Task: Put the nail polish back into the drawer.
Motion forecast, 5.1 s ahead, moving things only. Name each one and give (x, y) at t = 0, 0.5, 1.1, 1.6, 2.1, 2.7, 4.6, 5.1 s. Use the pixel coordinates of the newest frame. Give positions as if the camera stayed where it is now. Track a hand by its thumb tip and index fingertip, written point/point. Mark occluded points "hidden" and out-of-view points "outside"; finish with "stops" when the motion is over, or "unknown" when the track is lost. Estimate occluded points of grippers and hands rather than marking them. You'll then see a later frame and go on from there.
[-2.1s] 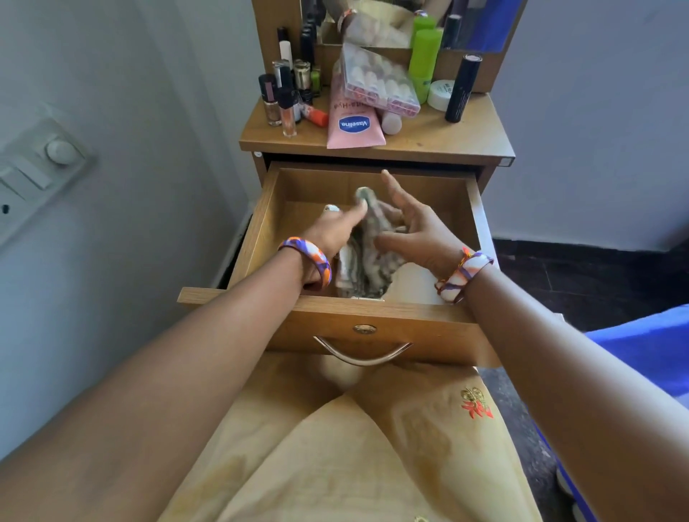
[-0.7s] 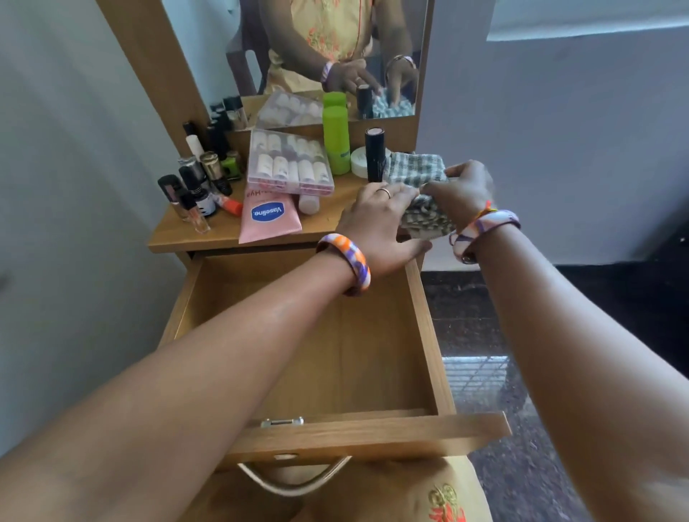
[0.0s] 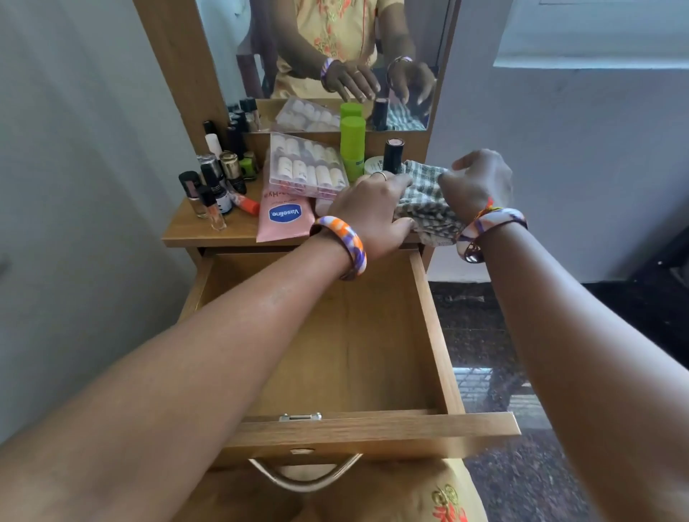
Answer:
lime green nail polish: (248, 164) (248, 164) (245, 158) (240, 145) (225, 119) (259, 285) hidden hidden
dark nail polish with white cap: (214, 147) (215, 150) (215, 152) (211, 143) (190, 92) (226, 285) hidden (206, 256)
left hand: (411, 213)/(410, 169) (217, 114)/(219, 113) (215, 128)/(202, 135) (203, 105)/(191, 107) (170, 29)/(168, 33) (232, 255)/(227, 259) unknown
right hand: (454, 176)/(453, 170) (262, 132)/(254, 121) (235, 136)/(229, 123) (232, 112)/(225, 102) (221, 68)/(209, 62) (258, 258)/(258, 252) unknown

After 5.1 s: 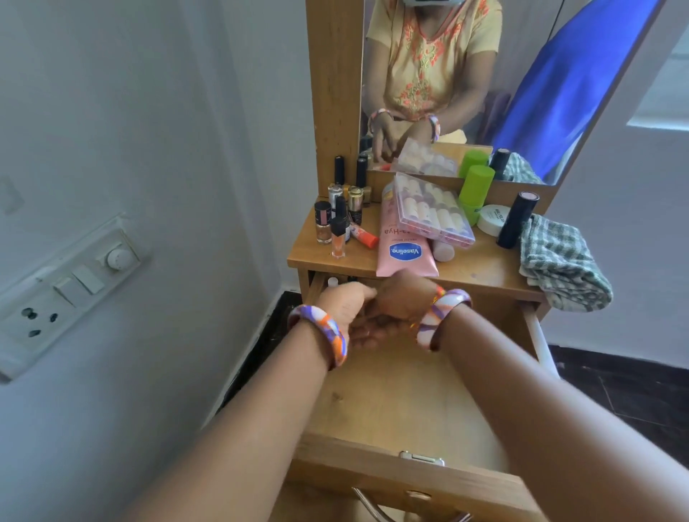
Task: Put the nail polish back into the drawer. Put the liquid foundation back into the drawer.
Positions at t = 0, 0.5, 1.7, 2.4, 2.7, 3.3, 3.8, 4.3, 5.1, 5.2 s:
yellow nail polish with black cap: (339, 176) hidden (334, 150) (340, 304) (335, 312) (338, 315) (333, 312) stops
beige nail polish with black cap: (362, 181) (363, 158) (360, 156) (369, 306) (353, 320) (350, 315) (355, 312) stops
white nail polish with silver cap: (335, 195) (335, 195) (335, 195) (335, 195) (335, 195) (335, 195) (335, 195) (335, 195) (328, 159) (327, 146)
dark nail polish with gold cap: (355, 205) (355, 205) (355, 205) (355, 205) (355, 205) (355, 205) (355, 205) (355, 205) (361, 166) (362, 151)
left hand: (380, 295)/(383, 306) (351, 166)/(350, 175) (322, 104)/(331, 105) (340, 270)/(352, 268) (324, 284)/(335, 280) (324, 281)/(333, 279) (343, 261)/(332, 260) (326, 164)/(323, 160) (329, 145)/(328, 137) (328, 128)/(328, 124)

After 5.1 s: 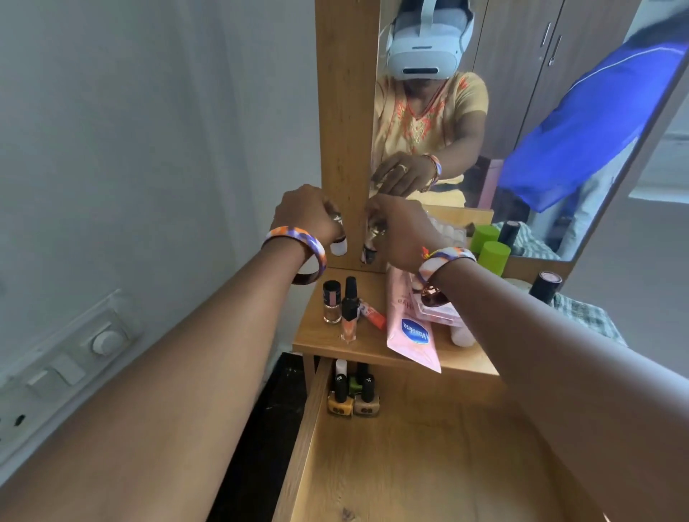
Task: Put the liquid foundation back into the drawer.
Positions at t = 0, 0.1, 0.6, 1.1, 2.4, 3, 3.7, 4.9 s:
white nail polish with silver cap: (338, 237) (338, 227) (338, 342) (333, 441) (320, 467) stops
dark nail polish with gold cap: (371, 243) (373, 230) (368, 348) (363, 461) (340, 474) stops
brown nail polish with wide black cap: (332, 301) (332, 301) (332, 301) (332, 301) (332, 301) (332, 306) (324, 270) hidden
white nail polish with black cap: (351, 291) (351, 291) (351, 291) (351, 291) (351, 291) (350, 290) (363, 271) (340, 515)
left hand: (339, 223)/(337, 214) (339, 209)/(338, 204) (343, 324)/(340, 319) (337, 433)/(336, 414) (325, 423)/(324, 404) (328, 291)/(331, 284) (327, 266)/(322, 250) (325, 473)/(326, 457)
right hand: (380, 240)/(364, 215) (380, 226)/(369, 195) (372, 329)/(365, 313) (363, 458)/(352, 425) (341, 441)/(326, 398) (363, 284)/(334, 268) (385, 251)/(363, 237) (346, 483)/(338, 460)

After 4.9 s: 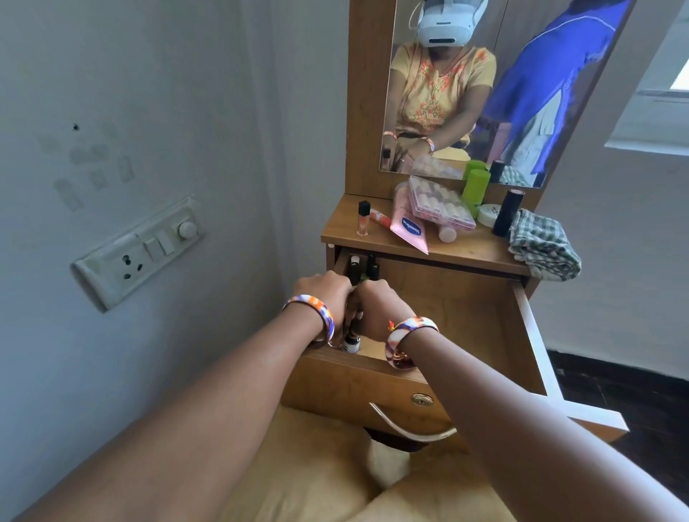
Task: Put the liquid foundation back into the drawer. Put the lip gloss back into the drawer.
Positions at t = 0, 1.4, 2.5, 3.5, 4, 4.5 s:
small peach bottle with black cap: (363, 217) hidden (348, 248) (349, 285) stops
pink lip gloss tube with orange cap: (380, 219) hidden (375, 220) (375, 353) (392, 356) (371, 303)
left hand: (344, 303)/(344, 299) (375, 211)/(370, 194) (351, 246)/(355, 241) (348, 277)/(357, 272) (347, 285)/(351, 276) (353, 285)/(353, 268)
right hand: (357, 315)/(352, 306) (380, 208)/(373, 199) (370, 243)/(371, 236) (392, 334)/(371, 317) (397, 349)/(382, 345) (375, 312)/(369, 305)

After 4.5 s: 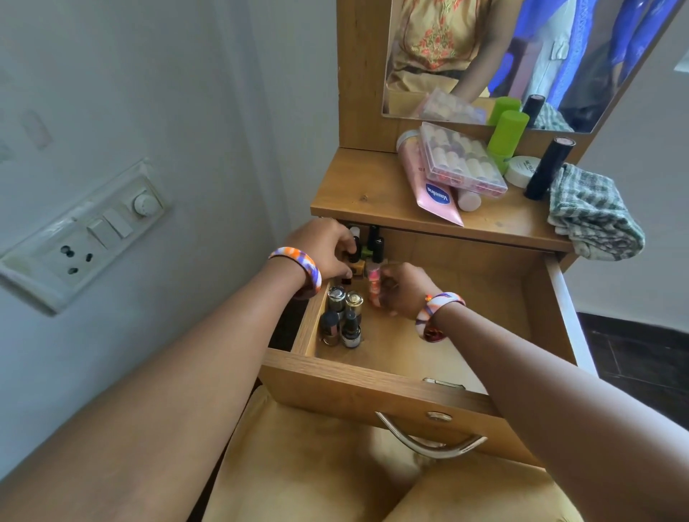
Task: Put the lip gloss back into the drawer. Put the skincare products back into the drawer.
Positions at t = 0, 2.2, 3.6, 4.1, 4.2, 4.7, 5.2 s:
pink lip gloss tube with orange cap: (375, 285) (355, 279) stops
clear box of lipsticks: (461, 158) (461, 144) (439, 310) (440, 298) stops
pink Vaseline tube: (427, 180) (427, 180) (427, 180) (427, 180) (427, 180) (427, 180) (451, 211)
left hand: (353, 268)/(352, 246) (418, 159)/(419, 162) (410, 312)/(406, 313) (414, 299)/(405, 292) (428, 292)/(417, 289) (427, 222)/(430, 235) (410, 234)/(394, 224)
right hand: (379, 297)/(373, 287) (500, 169)/(504, 161) (474, 321)/(465, 318) (462, 312)/(467, 303) (464, 301)/(468, 292) (443, 224)/(427, 237) (474, 234)/(471, 240)

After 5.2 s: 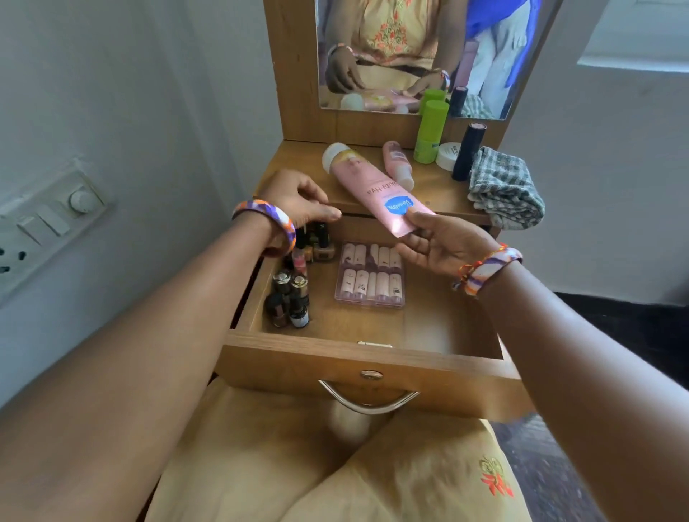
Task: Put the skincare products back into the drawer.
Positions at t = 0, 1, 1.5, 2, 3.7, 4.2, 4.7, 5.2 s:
pink Vaseline tube: (377, 190) (420, 328) (389, 335) stops
small pink bottle with white cap: (397, 165) (397, 165) (397, 165) (402, 159) hidden (460, 337) (461, 326) (461, 326)
tall lime green bottle: (431, 132) (431, 132) (431, 132) (431, 132) (431, 132) (431, 132) (431, 132) (418, 155)
left hand: (342, 214)/(328, 206) (388, 336)/(394, 309) (364, 335)/(367, 309) (388, 183)/(397, 177) (435, 305)/(449, 310) (429, 305)/(445, 312) (426, 122)/(425, 87) (432, 127)/(443, 106)
right hand: (401, 212)/(399, 217) (460, 312)/(446, 299) (425, 343)/(410, 321) (399, 181)/(403, 152) (446, 295)/(445, 295) (449, 289)/(444, 285) (475, 146)/(482, 118) (471, 137)/(459, 116)

